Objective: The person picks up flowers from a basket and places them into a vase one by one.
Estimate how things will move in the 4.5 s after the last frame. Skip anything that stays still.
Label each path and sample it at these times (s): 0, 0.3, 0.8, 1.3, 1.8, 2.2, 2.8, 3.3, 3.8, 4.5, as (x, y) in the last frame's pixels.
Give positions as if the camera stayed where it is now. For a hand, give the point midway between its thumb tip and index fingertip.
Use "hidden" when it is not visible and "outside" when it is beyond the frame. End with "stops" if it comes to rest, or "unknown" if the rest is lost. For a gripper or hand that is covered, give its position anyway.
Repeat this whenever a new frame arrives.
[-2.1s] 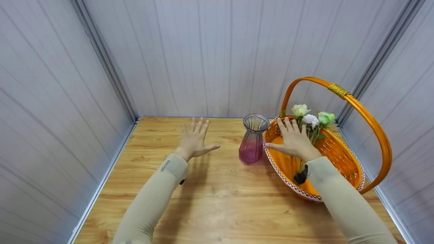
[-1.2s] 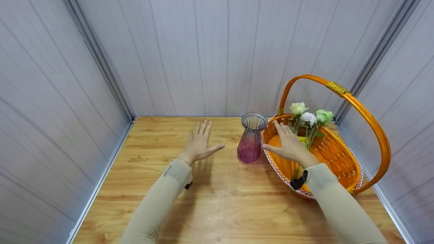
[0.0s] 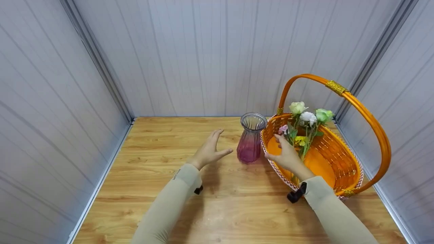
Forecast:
left hand: (225, 138) (229, 139) (234, 140) (238, 140) (243, 137) (244, 139) (247, 142) (247, 142) (247, 144) (243, 148)
right hand: (268, 143) (267, 146) (267, 151) (266, 157) (267, 160) stops

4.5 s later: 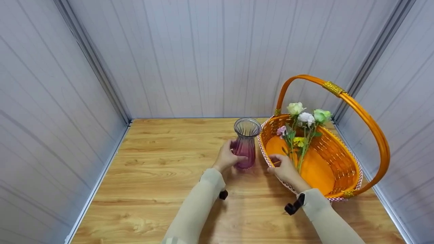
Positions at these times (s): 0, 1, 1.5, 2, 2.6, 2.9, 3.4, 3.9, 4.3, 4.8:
pink glass vase: (245, 144) (237, 152) (234, 155) (233, 160) (232, 166) stops
left hand: (241, 150) (233, 157) (230, 162) (228, 166) (227, 172) stops
right hand: (266, 162) (266, 163) (266, 163) (266, 162) (266, 163) (266, 162) (266, 162) (266, 163) (268, 157) (274, 146)

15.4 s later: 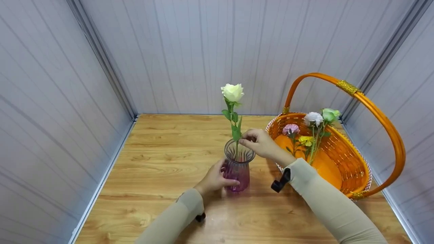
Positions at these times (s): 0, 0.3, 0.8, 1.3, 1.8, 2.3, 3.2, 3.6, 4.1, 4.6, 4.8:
cream rose: (233, 94) (236, 101) (227, 102) stops
right hand: (237, 141) (236, 143) (243, 138) (251, 136) (258, 134) (266, 133) (281, 132) (283, 131) (287, 135) (287, 144) (287, 147)

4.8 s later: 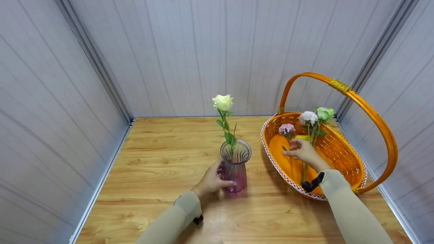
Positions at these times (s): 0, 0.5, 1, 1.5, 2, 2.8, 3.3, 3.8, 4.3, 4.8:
pink carnation: (287, 129) (287, 129) (287, 129) (286, 129) (286, 129) (291, 117) (292, 107) (286, 103) (286, 91) (285, 82)
right hand: (283, 146) (286, 152) (287, 155) (286, 156) (284, 159) (285, 153) (285, 149) (281, 146) (277, 138) (273, 130)

